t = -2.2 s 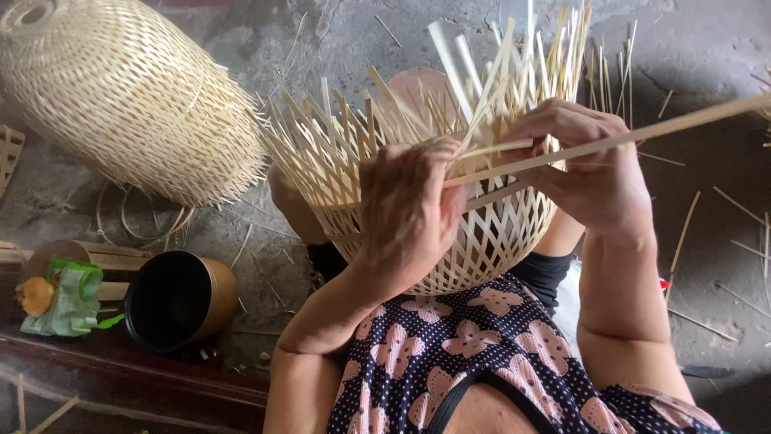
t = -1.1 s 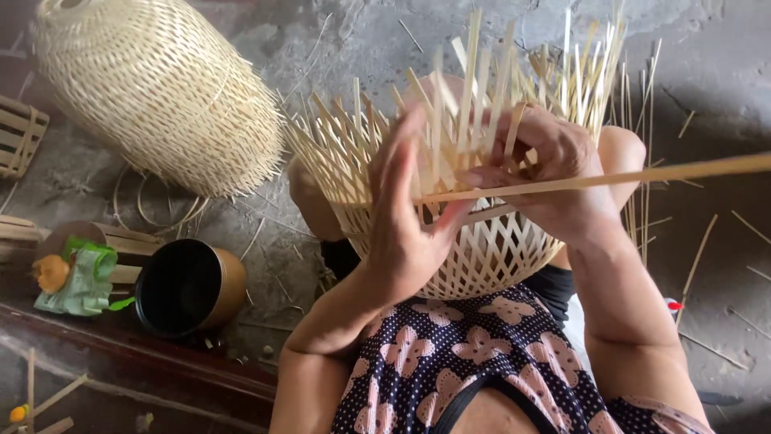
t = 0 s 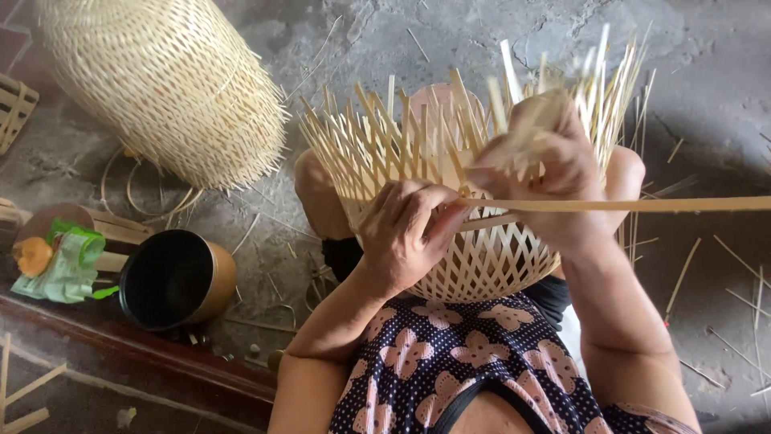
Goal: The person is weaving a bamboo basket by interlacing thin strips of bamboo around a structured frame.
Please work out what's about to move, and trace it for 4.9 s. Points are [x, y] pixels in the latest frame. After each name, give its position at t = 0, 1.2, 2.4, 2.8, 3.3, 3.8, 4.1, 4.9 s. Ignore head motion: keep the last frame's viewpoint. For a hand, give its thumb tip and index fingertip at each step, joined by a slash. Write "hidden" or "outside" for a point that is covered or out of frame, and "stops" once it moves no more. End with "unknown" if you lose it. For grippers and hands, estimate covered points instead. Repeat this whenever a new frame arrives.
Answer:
unfinished open-weave bamboo basket: [464, 193] [474, 178] [472, 187] [477, 179] [480, 189] [480, 186] [475, 190] [473, 189]
long flat bamboo strip: [608, 205] [639, 149] [631, 146] [629, 139] [636, 167] [582, 178] [576, 179] [565, 180]
left hand: [466, 205]/[446, 198] [472, 212]/[455, 182] [469, 219]/[457, 192] [470, 217]/[458, 190] [494, 252]/[458, 204] [455, 213]/[460, 205] [481, 223]/[484, 225] [470, 219]/[474, 224]
right hand: [485, 189]/[500, 169] [540, 172]/[567, 154] [499, 207]/[502, 199] [501, 224]/[504, 204] [546, 192]/[578, 177] [558, 184]/[578, 186] [554, 187]/[573, 186] [550, 186]/[572, 186]

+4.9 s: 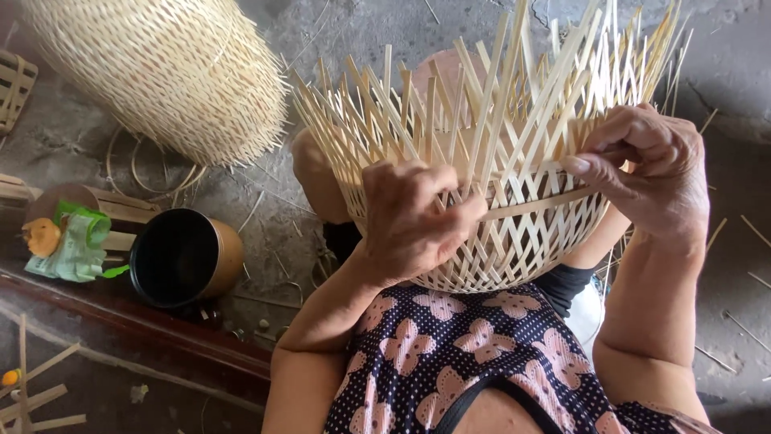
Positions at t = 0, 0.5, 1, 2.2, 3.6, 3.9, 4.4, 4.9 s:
left hand: [477, 202]/[481, 208] [488, 196]/[490, 195] [476, 272]/[467, 235] [501, 198]/[505, 197] [438, 196]/[418, 169] [482, 207]/[475, 184] [503, 217]/[493, 178] [497, 221]/[487, 180]
right hand: [566, 167]/[591, 167] [569, 155]/[597, 159] [574, 162]/[599, 164] [576, 164]/[600, 169] [582, 165]/[603, 170] [590, 162]/[607, 164] [580, 166]/[602, 167] [583, 163]/[603, 168]

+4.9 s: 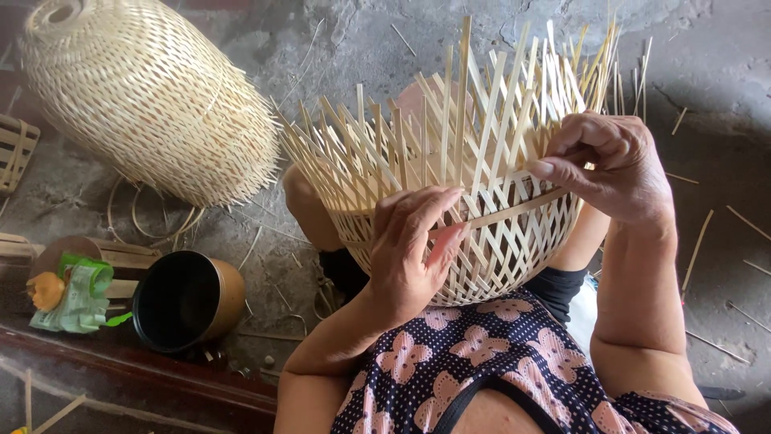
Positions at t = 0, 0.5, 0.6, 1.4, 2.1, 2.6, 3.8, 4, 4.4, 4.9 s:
unfinished open-weave bamboo basket: [448, 187] [451, 184] [446, 189] [450, 197] [443, 196] [457, 190] [457, 199] [471, 204] [475, 195] [472, 194]
long flat bamboo strip: [548, 166] [622, 144] [632, 137] [620, 181] [568, 181] [611, 156] [616, 134] [627, 139] [673, 134] [680, 135]
left hand: [470, 229]/[451, 191] [467, 231]/[450, 199] [410, 224]/[381, 201] [312, 197]/[297, 166] [391, 271]/[332, 206] [394, 257]/[320, 180] [348, 256]/[303, 188] [370, 262]/[317, 186] [387, 255]/[339, 179] [389, 257]/[333, 179]
right hand: [540, 168]/[560, 170] [552, 173]/[575, 158] [611, 169]/[610, 170] [624, 164]/[606, 126] [598, 187]/[617, 104] [595, 187]/[623, 95] [594, 189]/[594, 103] [591, 185]/[598, 100] [601, 179]/[605, 105] [595, 180]/[602, 107]

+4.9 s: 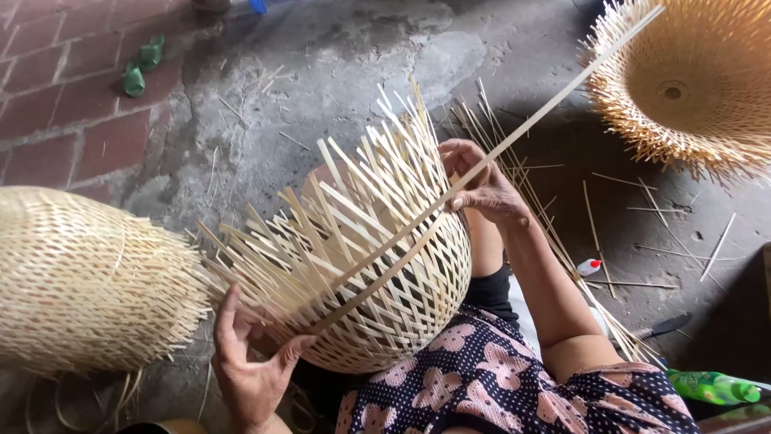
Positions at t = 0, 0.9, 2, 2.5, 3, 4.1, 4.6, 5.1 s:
unfinished open-weave bamboo basket: [355, 256] [344, 255] [347, 261] [337, 256] [337, 262] stops
long flat bamboo strip: [496, 152] [470, 173] [461, 217] [458, 217] [450, 206] [451, 195] [450, 203] [440, 222]
left hand: [309, 338]/[232, 287] [323, 301]/[300, 295] [340, 276]/[318, 273] [342, 283]/[305, 251] [351, 270]/[324, 254] [371, 266]/[336, 239] [370, 266]/[312, 236] [350, 289]/[308, 286]
right hand: [457, 205]/[442, 147] [468, 178]/[464, 156] [344, 263]/[333, 235] [347, 266]/[345, 245] [375, 230]/[375, 207] [381, 246]/[376, 237] [366, 246]/[359, 226] [347, 247]/[336, 216]

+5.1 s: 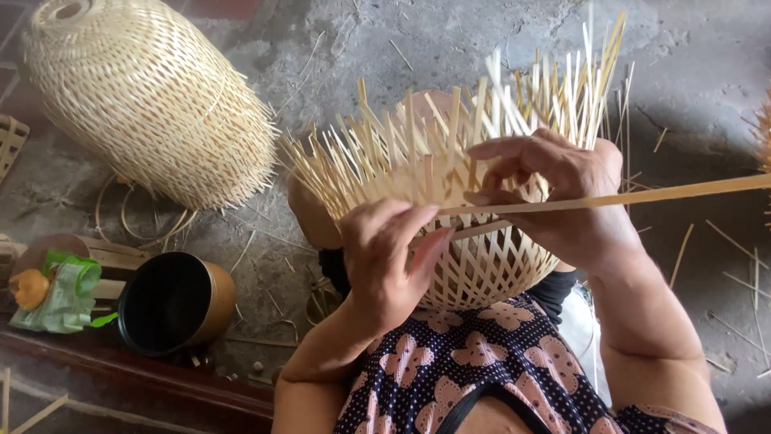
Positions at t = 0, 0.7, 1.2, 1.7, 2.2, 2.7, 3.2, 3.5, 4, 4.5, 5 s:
long flat bamboo strip: [602, 200] [616, 234] [605, 168] [615, 146] [590, 163] [628, 159] [623, 163] [618, 159] [615, 159] [601, 159] [586, 177]
left hand: [452, 230]/[427, 208] [462, 232]/[442, 221] [445, 217]/[437, 212] [476, 240]/[445, 211] [482, 242]/[452, 209] [481, 241]/[451, 208] [482, 242]/[454, 206] [480, 245]/[454, 206] [462, 244]/[419, 205] [456, 238]/[413, 208] [425, 212]/[406, 192]
right hand: [475, 186]/[482, 149] [459, 209]/[466, 172] [499, 217]/[510, 213] [552, 163]/[575, 153] [539, 176]/[564, 162] [482, 180]/[485, 163] [467, 187]/[479, 167] [467, 197]/[470, 178] [451, 195]/[457, 176] [437, 183]/[448, 167] [439, 179]/[430, 167]

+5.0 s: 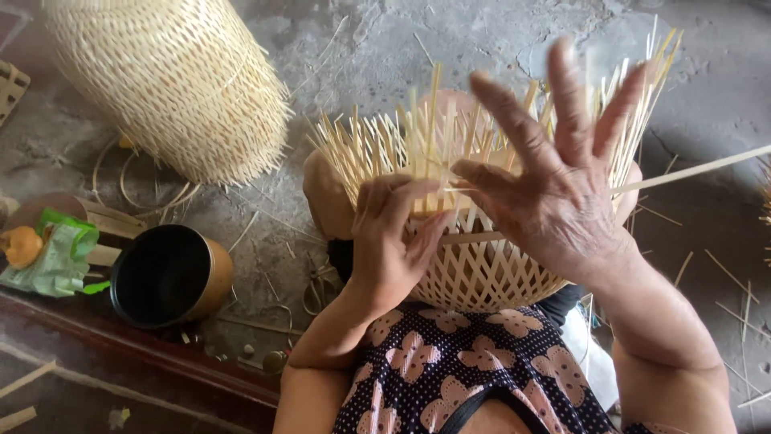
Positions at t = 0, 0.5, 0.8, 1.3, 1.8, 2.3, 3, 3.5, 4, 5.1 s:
unfinished open-weave bamboo basket: [479, 203] [480, 204] [479, 205] [477, 202] [483, 204] [471, 195] [474, 198] [468, 195] [472, 196] [493, 187]
long flat bamboo strip: [620, 189] [619, 176] [611, 200] [600, 189] [613, 188] [670, 156] [655, 155] [668, 167] [664, 157] [660, 194]
left hand: [447, 210]/[432, 187] [435, 207]/[417, 190] [423, 223]/[411, 205] [418, 213]/[405, 196] [408, 217]/[397, 206] [390, 217]/[377, 213] [385, 213]/[367, 196] [386, 222]/[377, 212] [320, 183]/[305, 172] [396, 209]/[370, 191]
right hand: [469, 178]/[460, 164] [448, 206]/[446, 183] [436, 197]/[431, 193] [421, 199]/[427, 203] [418, 198]/[424, 199] [404, 185]/[407, 172] [404, 192]/[377, 172] [504, 238]/[518, 213] [676, 167]/[658, 161] [658, 200]/[651, 174]

